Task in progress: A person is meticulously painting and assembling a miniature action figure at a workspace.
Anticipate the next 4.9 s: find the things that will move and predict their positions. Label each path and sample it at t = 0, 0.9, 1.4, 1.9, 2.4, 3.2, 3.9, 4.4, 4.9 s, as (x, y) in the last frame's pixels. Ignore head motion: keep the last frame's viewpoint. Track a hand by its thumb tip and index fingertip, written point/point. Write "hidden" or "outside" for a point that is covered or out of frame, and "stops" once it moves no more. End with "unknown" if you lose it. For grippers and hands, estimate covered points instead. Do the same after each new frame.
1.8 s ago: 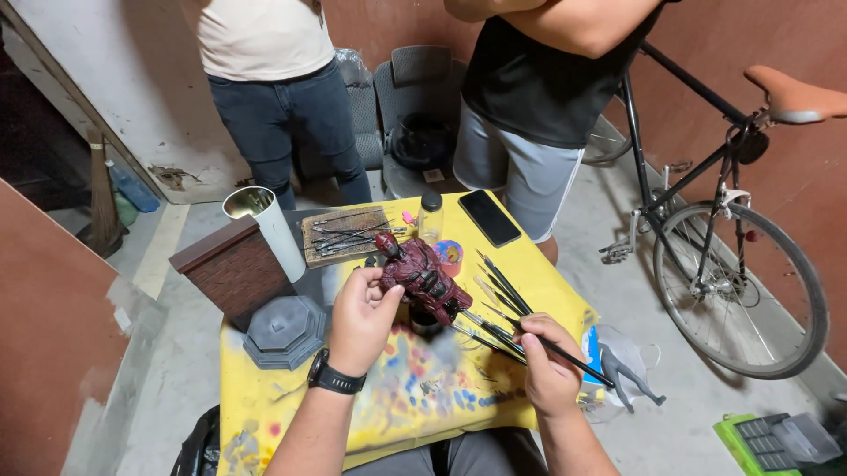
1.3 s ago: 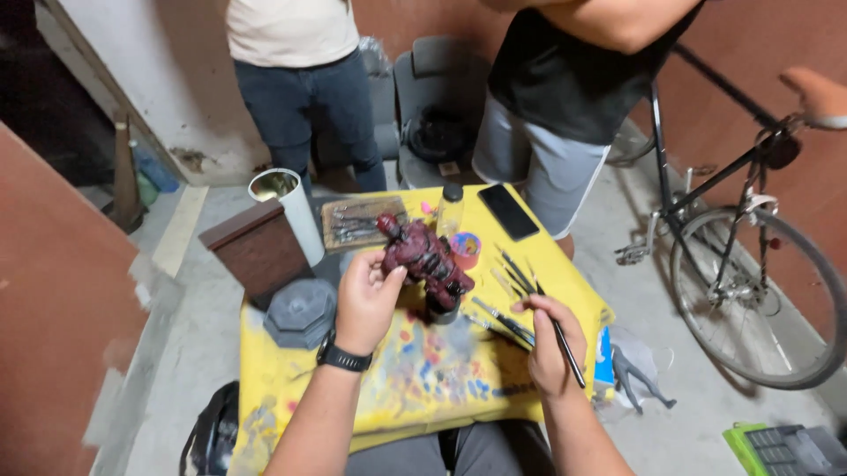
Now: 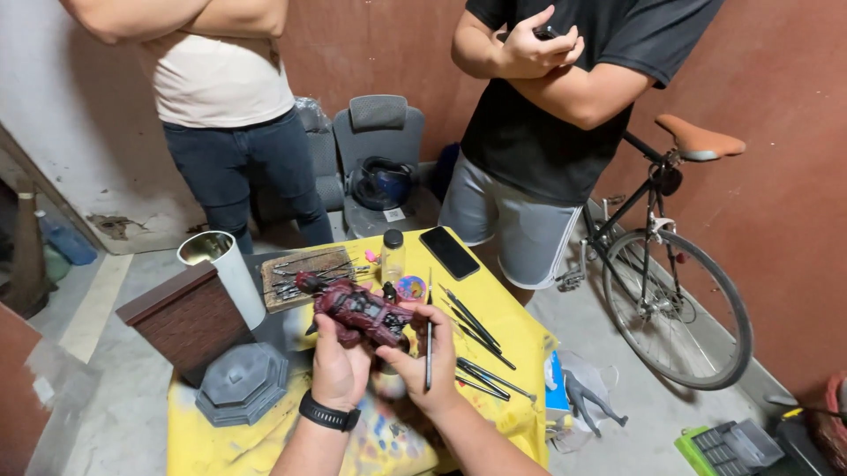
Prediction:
dark red action figure: (360, 311) (322, 297) (329, 300) stops
black fine-tipped paintbrush: (429, 338) (452, 324) (442, 328) (451, 327) (435, 325) (421, 330) stops
left hand: (317, 316)/(361, 285) (277, 300)/(314, 273) (286, 301)/(321, 275) (287, 298)/(321, 277) (295, 297)/(317, 278) (302, 296)/(320, 278) stops
right hand: (382, 350)/(413, 309) (434, 325)/(436, 318) (425, 330)/(420, 336) (440, 328)/(427, 327) (406, 319)/(405, 320) (392, 323)/(391, 324) stops

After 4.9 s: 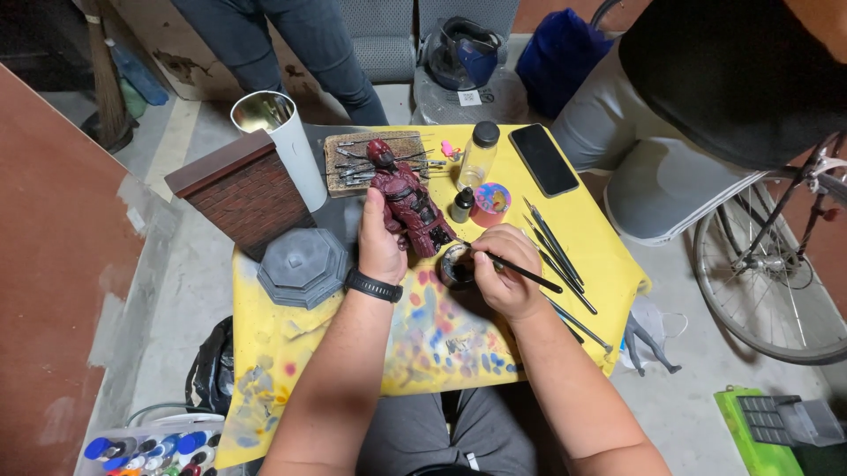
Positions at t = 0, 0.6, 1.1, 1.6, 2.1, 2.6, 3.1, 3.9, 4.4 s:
black fine-tipped paintbrush: (508, 264) (512, 264) (512, 263) (513, 263) (513, 242) (538, 251) (514, 258) stops
right hand: (477, 249)/(474, 246) (480, 248)/(476, 247) (482, 248)/(478, 247) (483, 249)/(480, 249) (487, 243)/(484, 255) (504, 240)/(496, 245) (483, 244)/(479, 245) stops

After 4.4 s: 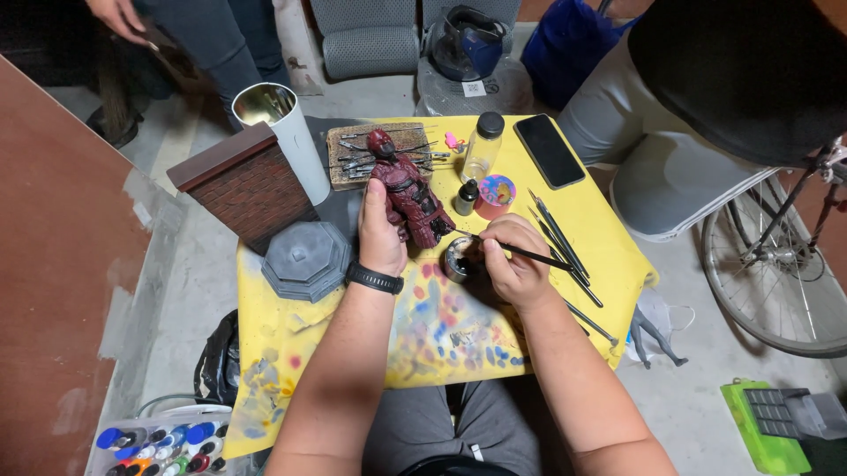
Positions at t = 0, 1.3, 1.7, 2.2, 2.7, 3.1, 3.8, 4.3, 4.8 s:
black fine-tipped paintbrush: (515, 250) (515, 229) (538, 239) (521, 242) (520, 243) (519, 242) (522, 242) stops
right hand: (488, 235)/(482, 235) (493, 237)/(487, 245) (508, 229)/(500, 234) (490, 233)/(483, 235) (489, 234)/(481, 236) (491, 232)/(483, 236) stops

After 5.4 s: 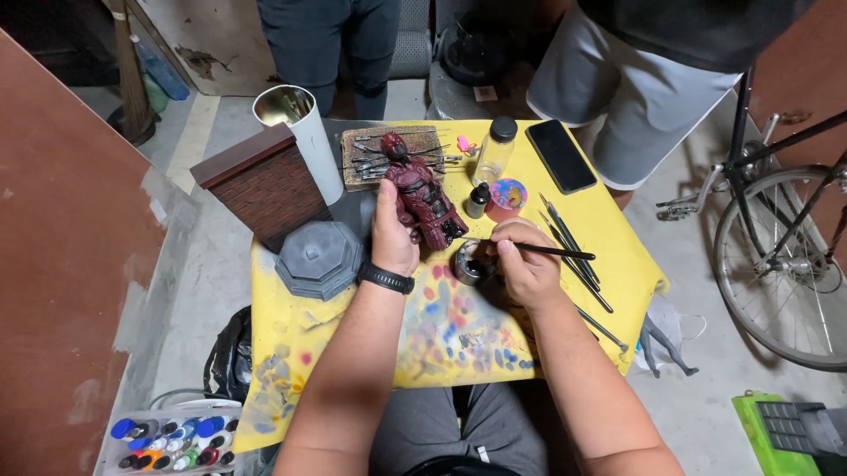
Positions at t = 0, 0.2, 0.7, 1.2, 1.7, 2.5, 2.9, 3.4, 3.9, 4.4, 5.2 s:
black fine-tipped paintbrush: (532, 247) (535, 246) (539, 251) (534, 252) (565, 251) (570, 271) (540, 245) (543, 252) (527, 251) (530, 250) (536, 252)
left hand: (386, 183)/(405, 166) (386, 184)/(404, 167) (378, 178)/(418, 165) (378, 178)/(417, 166) (381, 178)/(410, 161) (367, 182)/(413, 165) (372, 180)/(407, 161) (381, 183)/(395, 164) (392, 188)/(397, 166) (392, 187)/(400, 168) (385, 185)/(404, 160)
right hand: (501, 237)/(493, 240) (504, 235)/(496, 239) (508, 242)/(500, 240) (501, 242)/(496, 240) (533, 245)/(521, 249) (538, 261)/(528, 260) (507, 240)/(506, 235) (512, 240)/(510, 240) (494, 240)/(493, 240) (498, 238)/(496, 239) (500, 243)/(496, 243)

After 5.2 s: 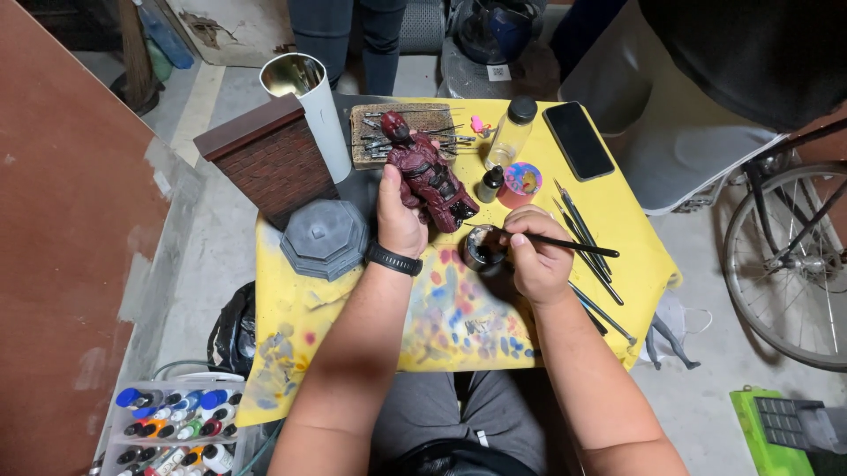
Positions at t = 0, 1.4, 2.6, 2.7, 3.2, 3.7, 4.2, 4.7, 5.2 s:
black fine-tipped paintbrush: (551, 241) (595, 206) (583, 198) stops
right hand: (513, 230)/(508, 230) (564, 195)/(565, 187) (574, 200)/(578, 160) (572, 201)/(580, 157) stops

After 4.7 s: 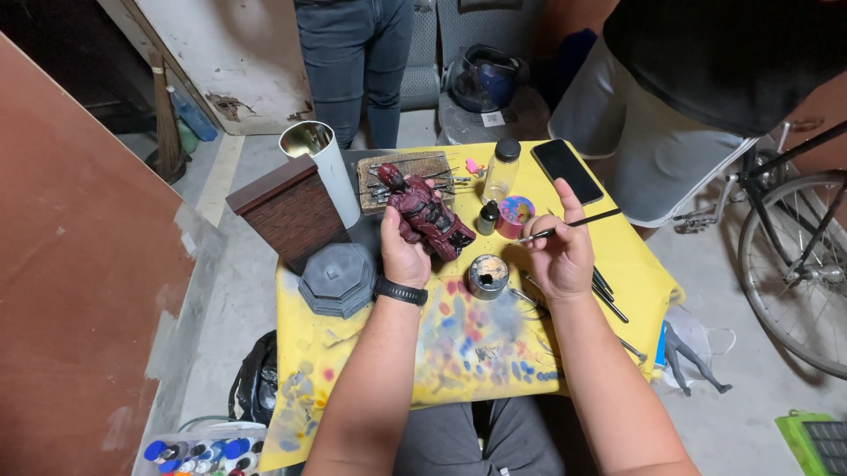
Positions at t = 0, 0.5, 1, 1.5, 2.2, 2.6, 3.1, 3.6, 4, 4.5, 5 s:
right hand: (559, 230)/(563, 184) (558, 229)/(563, 183) (556, 225)/(549, 215) (555, 225)/(547, 219) (552, 224)/(540, 217) stops

